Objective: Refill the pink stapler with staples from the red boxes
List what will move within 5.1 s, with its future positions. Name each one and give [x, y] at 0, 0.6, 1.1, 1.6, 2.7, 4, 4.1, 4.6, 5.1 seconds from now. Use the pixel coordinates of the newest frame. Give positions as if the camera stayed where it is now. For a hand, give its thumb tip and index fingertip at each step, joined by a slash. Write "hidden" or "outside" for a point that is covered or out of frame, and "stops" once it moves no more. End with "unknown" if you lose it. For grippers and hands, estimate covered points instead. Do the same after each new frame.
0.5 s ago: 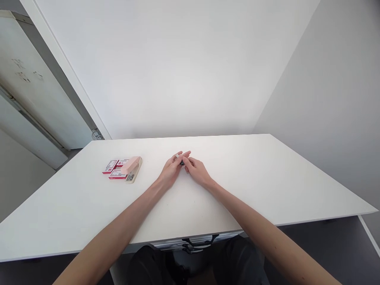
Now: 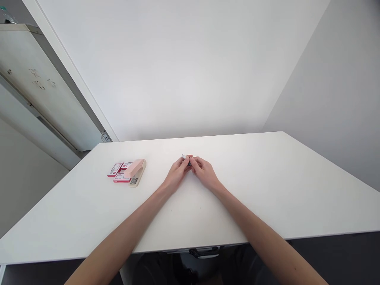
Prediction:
bunch of black keys: [186, 160] [185, 160] [161, 193] [98, 209] [104, 196] stops
pink stapler: [136, 170] [136, 170] [136, 170] [136, 170] [143, 169] [189, 166] [189, 166] [190, 166] [196, 169]
left hand: [189, 156]/[195, 156] [189, 159]/[193, 158] [158, 187]/[163, 195] [99, 201]/[99, 213] [142, 173]/[138, 166] [189, 171]/[187, 171] [189, 171]/[186, 172] [189, 174]/[184, 174] [190, 176]/[188, 170]
right hand: [191, 159]/[189, 167] [190, 159]/[190, 171] [194, 164]/[193, 172] [193, 170]/[192, 177] [194, 167]/[193, 175] [188, 170]/[189, 167] [188, 169]/[188, 166] [188, 166]/[187, 160] [202, 153]/[203, 159]

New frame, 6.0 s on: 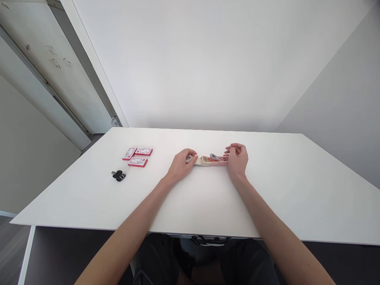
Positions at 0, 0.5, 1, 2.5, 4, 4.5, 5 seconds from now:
red and white staple box: [138, 162] [138, 162] [131, 163] [198, 187] [201, 185] [206, 182] [207, 179]
left hand: [197, 156]/[197, 157] [187, 149]/[192, 152] [158, 170]/[153, 160] [198, 192]/[197, 179] [197, 192]/[198, 180] [194, 188]/[195, 176] [191, 187]/[196, 176]
right hand: [231, 149]/[232, 146] [226, 152]/[224, 149] [231, 169]/[230, 170] [217, 184]/[214, 184] [214, 187]/[213, 179] [216, 181]/[216, 176] [218, 182]/[217, 175]

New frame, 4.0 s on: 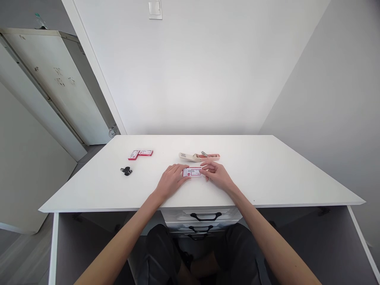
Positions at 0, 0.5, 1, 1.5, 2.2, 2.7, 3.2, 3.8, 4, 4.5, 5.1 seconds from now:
red and white staple box: [192, 172] [195, 170] [196, 167] [194, 170] [194, 171] [194, 176] [166, 153] [157, 155] [150, 162] stops
red and white staple box: [145, 153] [145, 153] [145, 153] [145, 153] [145, 153] [145, 153] [145, 153] [147, 151] [147, 151] [148, 149] [179, 162]
left hand: [190, 177]/[190, 169] [187, 174]/[187, 166] [185, 175]/[188, 167] [190, 178]/[189, 171] [189, 177]/[189, 173] [194, 186]/[190, 179] [164, 157]/[162, 159] [160, 155]/[157, 153] [162, 157]/[157, 152] [151, 148]/[149, 145] [183, 168]/[175, 154]

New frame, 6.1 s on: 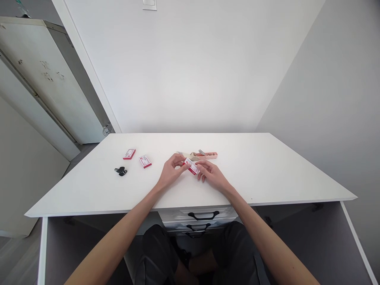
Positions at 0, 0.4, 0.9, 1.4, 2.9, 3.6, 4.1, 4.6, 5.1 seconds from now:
red and white staple box: [192, 166] [187, 164] [187, 162] [186, 162] [191, 167] [159, 158] [147, 156] stops
left hand: [190, 165]/[185, 161] [186, 160]/[183, 159] [184, 158]/[181, 154] [183, 158]/[179, 155] [195, 175]/[194, 158] [162, 162]/[156, 156] [149, 162]/[150, 151] [179, 157]/[180, 148] [185, 162]/[188, 157]
right hand: [197, 166]/[194, 166] [196, 168]/[194, 167] [196, 169]/[197, 173] [195, 172]/[194, 169] [196, 170]/[202, 178] [198, 167]/[199, 177] [205, 162]/[203, 167] [200, 174]/[195, 168] [198, 173]/[195, 172]

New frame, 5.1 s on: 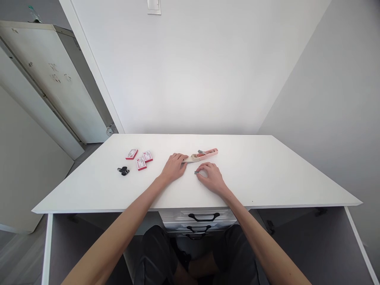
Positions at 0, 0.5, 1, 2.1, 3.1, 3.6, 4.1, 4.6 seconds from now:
pink stapler: [198, 157] [197, 158] [200, 166] [201, 168] stops
strip of metal staples: [197, 173] [199, 168] [211, 156] [205, 162] [205, 163] hidden hidden hidden
left hand: [186, 163]/[190, 158] [186, 165]/[190, 162] [187, 171]/[193, 168] [189, 173]/[195, 170] [189, 173]/[195, 170] [189, 172]/[195, 170] [189, 173]/[195, 170] [189, 174]/[189, 160]
right hand: [199, 174]/[197, 173] [201, 167]/[199, 167] [212, 157]/[211, 156] [209, 163]/[209, 166] [206, 164]/[208, 165] [204, 167]/[204, 163] [211, 163]/[212, 160] [208, 162]/[211, 160]

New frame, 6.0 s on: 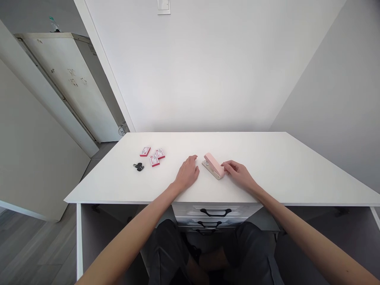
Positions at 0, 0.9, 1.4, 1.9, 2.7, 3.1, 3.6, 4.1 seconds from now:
red and white staple box: [154, 160] hidden hidden hidden [195, 169] [202, 163] [206, 161] [206, 162]
red and white staple box: [160, 154] [162, 153] [172, 153] [202, 161] [212, 164] stops
left hand: [196, 167]/[199, 158] [164, 161]/[160, 150] [172, 164]/[171, 155] [198, 176]/[201, 163] [197, 176]/[199, 160] [206, 171]/[201, 154] [211, 171]/[206, 150] [164, 152]/[152, 145]
right hand: [224, 164]/[221, 169] [227, 166]/[225, 169] [222, 168]/[223, 174] [214, 178]/[224, 176] [216, 173]/[218, 165] stops

